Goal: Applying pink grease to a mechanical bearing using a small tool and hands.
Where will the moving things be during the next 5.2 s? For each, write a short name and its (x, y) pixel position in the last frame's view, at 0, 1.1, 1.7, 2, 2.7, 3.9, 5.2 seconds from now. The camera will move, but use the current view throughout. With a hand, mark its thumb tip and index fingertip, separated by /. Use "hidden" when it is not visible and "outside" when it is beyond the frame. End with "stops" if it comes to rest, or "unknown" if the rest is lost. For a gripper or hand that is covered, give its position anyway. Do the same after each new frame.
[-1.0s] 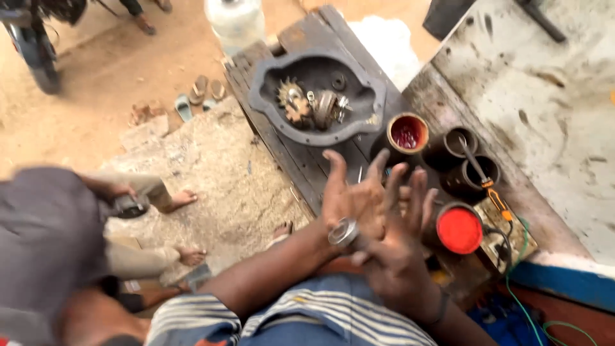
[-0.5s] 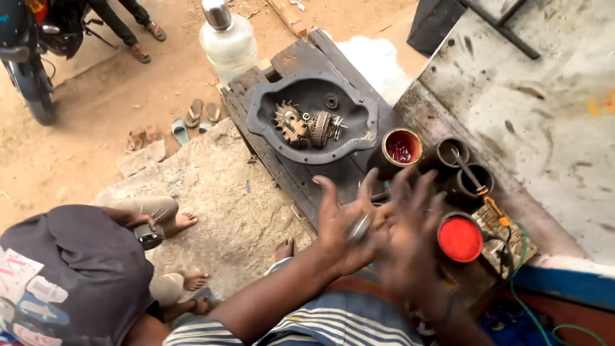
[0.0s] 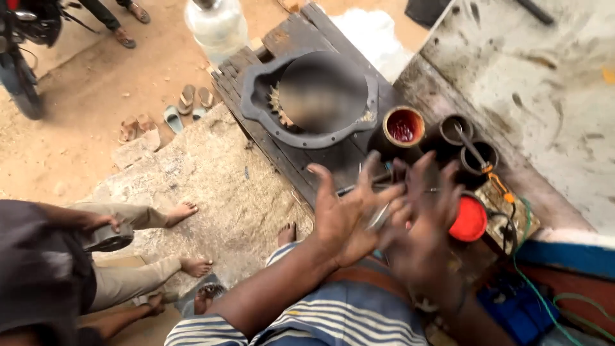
silver metal ball bearing: (380, 217) (400, 217) (377, 250) (388, 243) (364, 267) (375, 250) (370, 246)
left hand: (306, 166)/(376, 158) (323, 163)/(395, 158) (340, 165)/(411, 166) (350, 166)/(418, 169) (369, 150)/(450, 155) (340, 170)/(405, 167) (340, 169)/(401, 165)
right hand: (383, 214)/(395, 181) (389, 231)/(377, 206) (378, 263)/(374, 238) (390, 259)/(382, 234) (365, 289)/(358, 259) (382, 258)/(370, 239) (374, 250)/(373, 235)

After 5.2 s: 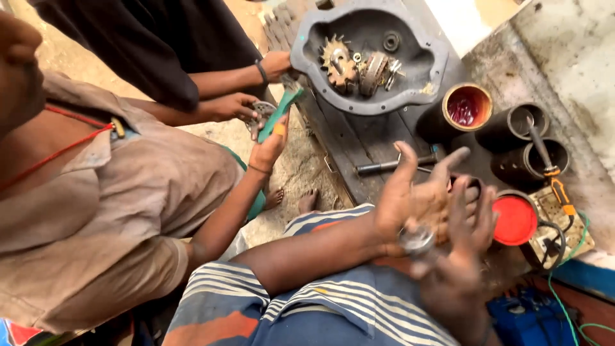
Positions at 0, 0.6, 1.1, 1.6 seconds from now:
silver metal ball bearing: (416, 238) (422, 232) (406, 240) (438, 211)
left hand: (391, 147)/(462, 154) (385, 142)/(462, 147) (387, 136)/(464, 144) (375, 142)/(449, 147)
right hand: (422, 243)/(421, 227) (419, 236)/(407, 220) (418, 244)/(415, 229) (426, 230)/(416, 214)

